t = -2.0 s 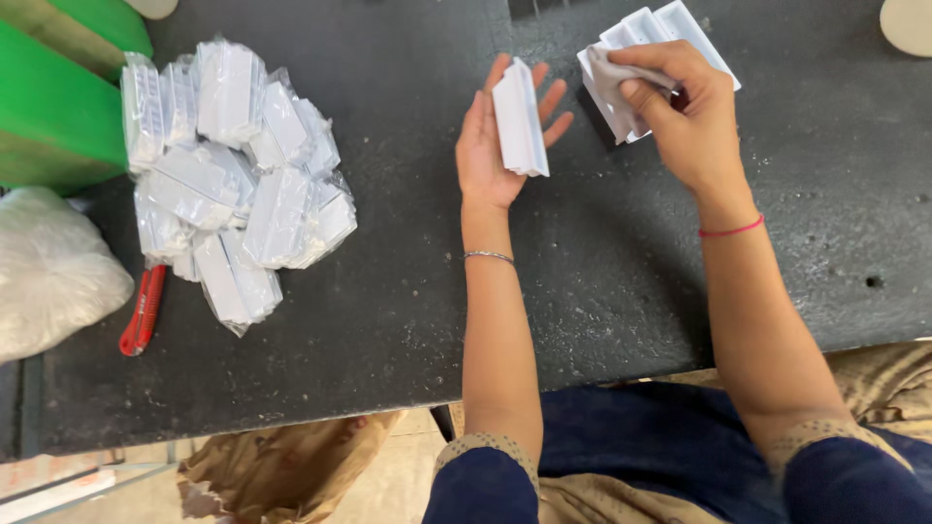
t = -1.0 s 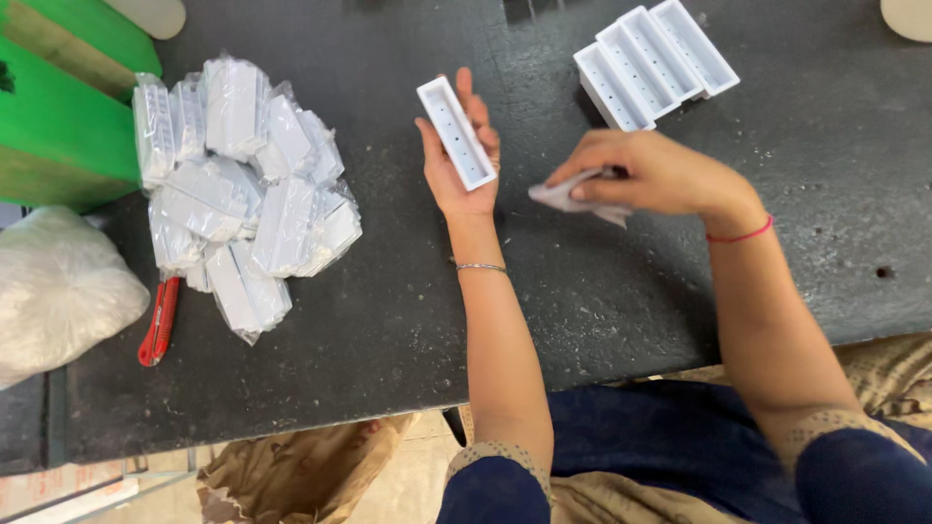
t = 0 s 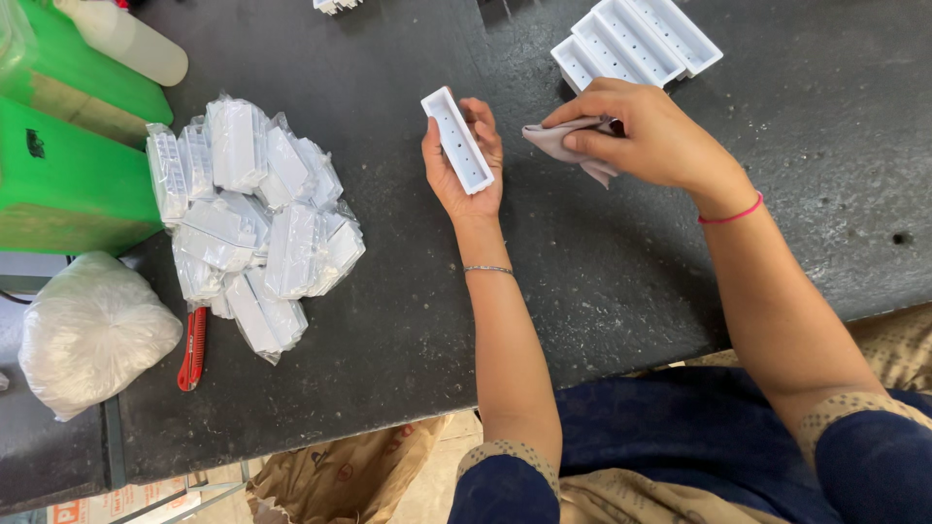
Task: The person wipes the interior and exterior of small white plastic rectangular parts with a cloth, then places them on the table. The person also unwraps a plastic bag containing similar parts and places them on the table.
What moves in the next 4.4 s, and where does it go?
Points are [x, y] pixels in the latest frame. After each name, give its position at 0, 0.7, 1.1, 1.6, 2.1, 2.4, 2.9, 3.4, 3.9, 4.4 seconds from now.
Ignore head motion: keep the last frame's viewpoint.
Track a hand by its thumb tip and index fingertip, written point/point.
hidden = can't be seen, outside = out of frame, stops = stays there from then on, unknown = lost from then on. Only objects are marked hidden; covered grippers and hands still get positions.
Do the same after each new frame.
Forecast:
grey wiping cloth: [565, 141] [554, 85] [490, 188] [502, 222] [539, 217] [531, 191] [524, 107] [527, 83] [733, 10] [617, 66]
white rectangular plastic part: [459, 141] [523, 138] [481, 146] [475, 146] [466, 134] [481, 130] [470, 69] outside stops
white rectangular plastic part: [575, 64] [575, 64] [575, 64] [575, 64] [575, 64] [575, 64] [575, 64] [575, 64] [585, 83] [552, 91]
left hand: [432, 123]/[448, 94] [498, 111]/[523, 61] [458, 121]/[468, 62] [452, 117]/[460, 60] [445, 113]/[433, 72] [471, 102]/[455, 67] [452, 100]/[432, 85] [464, 95]/[459, 78] [615, 98]/[593, 115] [511, 113]/[523, 110]
right hand: [571, 145]/[551, 125] [570, 97]/[562, 56] [505, 210]/[481, 183] [523, 224]/[483, 214] [542, 223]/[529, 194] [534, 195]/[514, 159] [530, 101]/[522, 82] [536, 76]/[530, 53] outside [626, 66]/[632, 38]

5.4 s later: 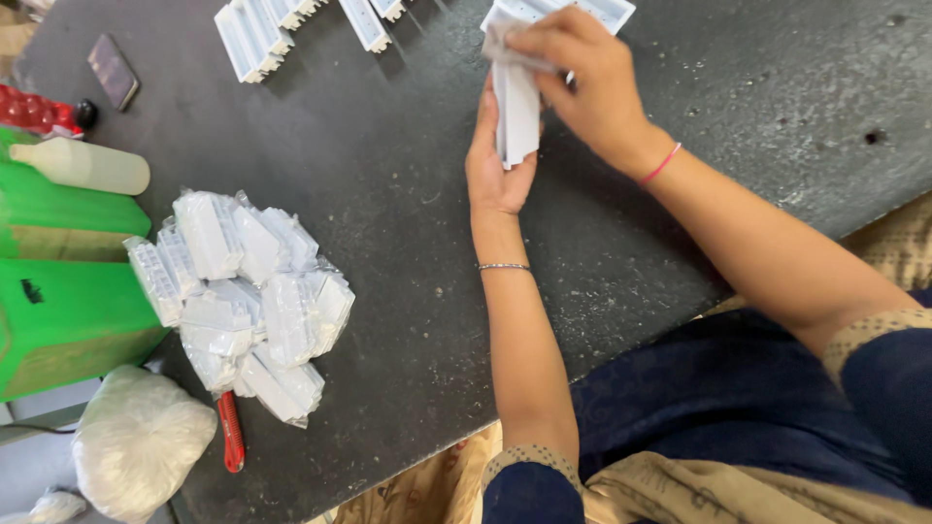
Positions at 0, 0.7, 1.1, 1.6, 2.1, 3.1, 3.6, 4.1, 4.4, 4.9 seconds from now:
grey wiping cloth: [515, 48] [509, 104] [537, 49] [542, 54] [538, 45] [497, 188] [537, 56] [481, 93] [469, 95] [499, 144]
white rectangular plastic part: [517, 114] [432, 121] [444, 113] [444, 120] [448, 117] [459, 132] [497, 117] [488, 139] [468, 132] [428, 147]
left hand: [484, 101]/[500, 68] [411, 124]/[423, 85] [433, 119]/[445, 78] [428, 120]/[444, 74] [435, 121]/[445, 75] [435, 110]/[447, 81] [483, 94]/[460, 53] [469, 104]/[454, 59] [445, 113]/[438, 66] [406, 130]/[386, 102]
right hand: [531, 75]/[511, 48] [512, 103]/[493, 84] [550, 30]/[535, 10] [555, 22]/outside [551, 27]/[530, 17] [536, 170]/[490, 183] [552, 46]/[532, 14] [514, 120]/[478, 78] [512, 141]/[472, 94] [516, 161]/[482, 131]

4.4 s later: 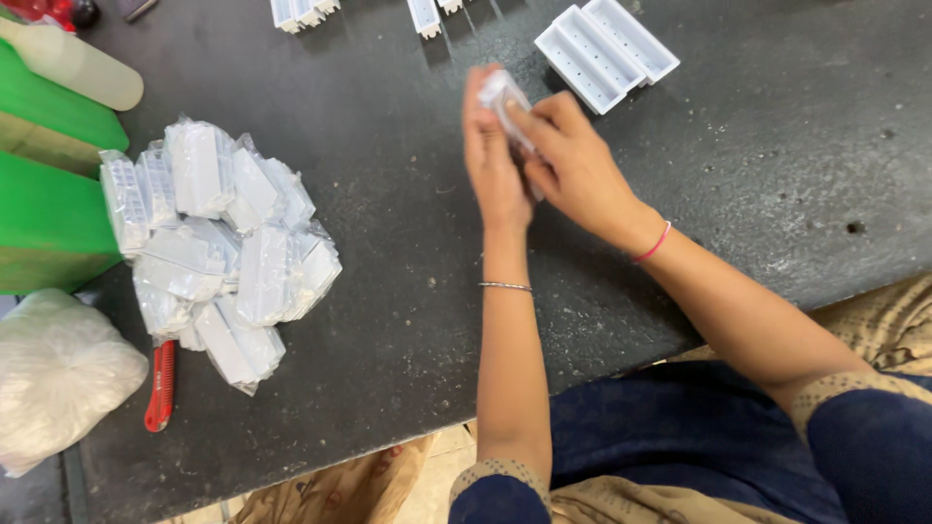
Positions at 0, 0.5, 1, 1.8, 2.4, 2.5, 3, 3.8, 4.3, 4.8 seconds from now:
grey wiping cloth: [505, 102] [520, 156] [561, 134] [516, 222] [549, 236] [542, 233] [530, 160] [504, 184] [549, 136] [530, 213]
white rectangular plastic part: [513, 128] [468, 133] [454, 147] [479, 155] [454, 162] [454, 161] [447, 147] [448, 152] [460, 167] [457, 155]
left hand: [478, 112]/[480, 68] [434, 118]/[418, 88] [382, 142]/[407, 97] [434, 119]/[475, 86] [394, 134]/[431, 91] [395, 133]/[431, 91] [381, 138]/[400, 96] [384, 136]/[402, 100] [394, 142]/[424, 106] [385, 134]/[418, 98]
right hand: [533, 156]/[510, 101] [532, 176]/[508, 140] [571, 134]/[552, 106] [550, 211]/[515, 221] [570, 230]/[531, 230] [566, 228]/[523, 220] [535, 160]/[522, 135] [514, 190]/[509, 166] [553, 136]/[552, 111] [531, 219]/[497, 190]

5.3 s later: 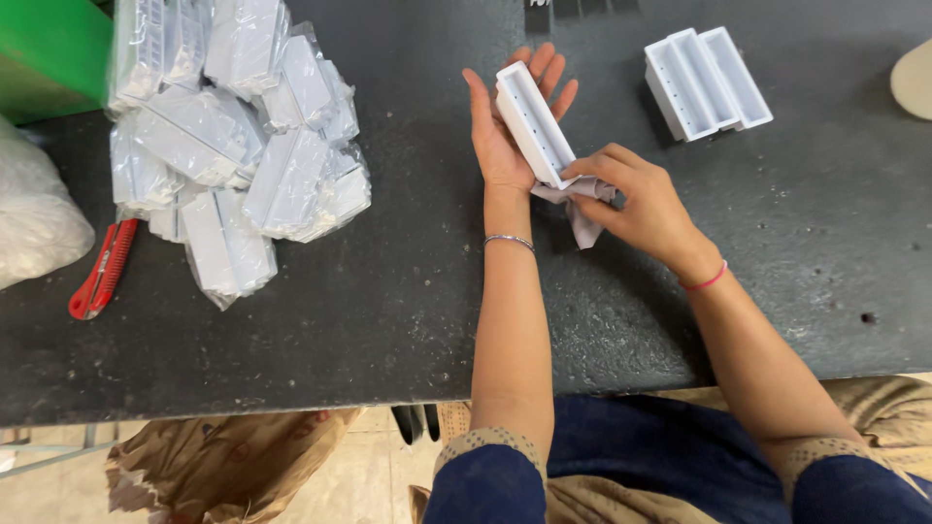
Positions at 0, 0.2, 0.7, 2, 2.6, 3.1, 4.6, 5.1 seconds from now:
grey wiping cloth: [580, 204] [592, 192] [668, 117] [681, 116] [720, 103] [618, 206] [601, 93] [787, 81]
white rectangular plastic part: [537, 125] [552, 119] [603, 136] [653, 124] [595, 134] [520, 113] outside outside
left hand: [461, 78]/[525, 49] [495, 71]/[549, 59] [574, 72]/[603, 85] [649, 92]/[642, 110] [559, 65]/[604, 88] [460, 82]/[519, 78] [496, 85]/[476, 74] [518, 106]/[498, 88]
right hand: [580, 202]/[570, 171] [590, 192]/[583, 162] [674, 115]/[690, 83] [680, 113]/[697, 103] [721, 92]/[735, 78] [617, 210]/[600, 172] [612, 94]/[616, 62] [822, 84]/[812, 71]

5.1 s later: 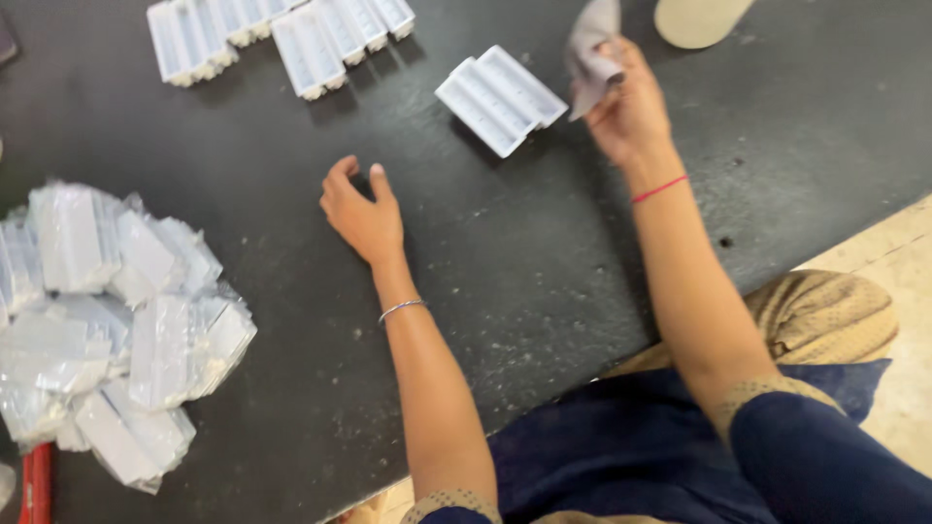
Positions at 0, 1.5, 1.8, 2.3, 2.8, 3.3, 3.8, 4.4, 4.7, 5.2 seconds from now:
grey wiping cloth: [593, 51] [478, 148] [474, 148] [506, 111] [563, 79] [537, 82] [493, 115] [445, 139] [449, 269] [446, 148]
white rectangular plastic part: [479, 114] [479, 114] [479, 114] [479, 114] [444, 136] [436, 138] [453, 186] [473, 203] [411, 197] [457, 198]
left hand: [377, 168]/[352, 160] [451, 157]/[449, 154] [443, 156]/[436, 155] [475, 151]/[457, 148] [423, 186]/[418, 174] [434, 168]/[406, 159] [415, 145]/[439, 143] [445, 148]/[452, 138] [369, 156]/[390, 153] [423, 146]/[438, 138]
right hand: [620, 43]/[608, 34] [489, 128]/[470, 129] [490, 132]/[484, 147] [520, 103]/[509, 110] [580, 53]/[575, 58] [549, 80]/[550, 70] [507, 120]/[504, 101] [486, 156]/[460, 144] [486, 240]/[454, 252] [482, 169]/[463, 146]

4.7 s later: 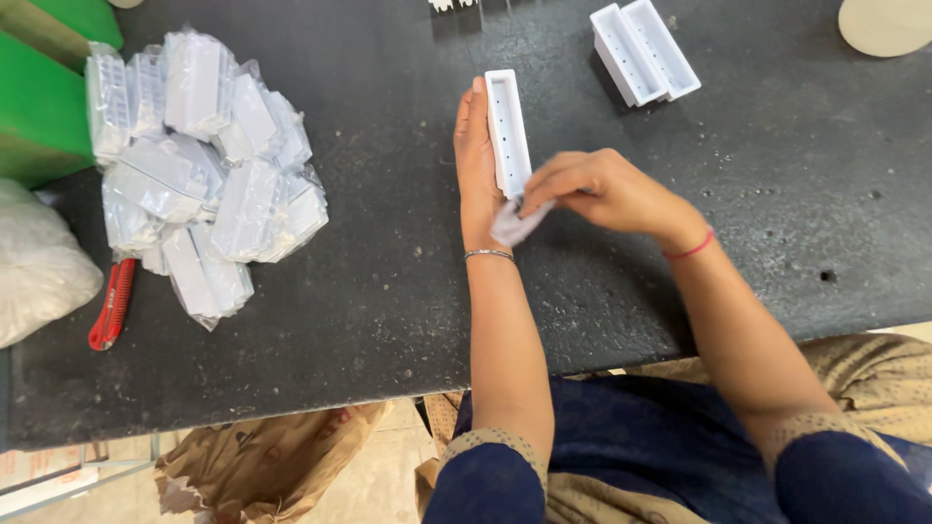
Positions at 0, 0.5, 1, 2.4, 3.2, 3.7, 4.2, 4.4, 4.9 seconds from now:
grey wiping cloth: [518, 220] [557, 96] [549, 77] [599, 182] [588, 147] [621, 79] stops
white rectangular plastic part: [508, 134] [553, 148] [547, 147] [524, 126] [510, 123] [501, 128] [504, 130] [520, 123] [532, 124]
left hand: [475, 86]/[494, 90] [529, 91]/[546, 88] [531, 82]/[552, 72] [504, 68]/[530, 65] [476, 74]/[504, 72] [469, 87]/[503, 71] [473, 89]/[524, 77] [479, 84]/[526, 78] [502, 92]/[524, 81]
right hand: [564, 202]/[531, 203] [585, 128]/[575, 98] [579, 114]/[564, 92] [613, 194]/[611, 175] [600, 160]/[598, 140] [630, 76]/[630, 59] [632, 75]/[630, 47] [644, 67]/[623, 51] [656, 68]/[631, 49]

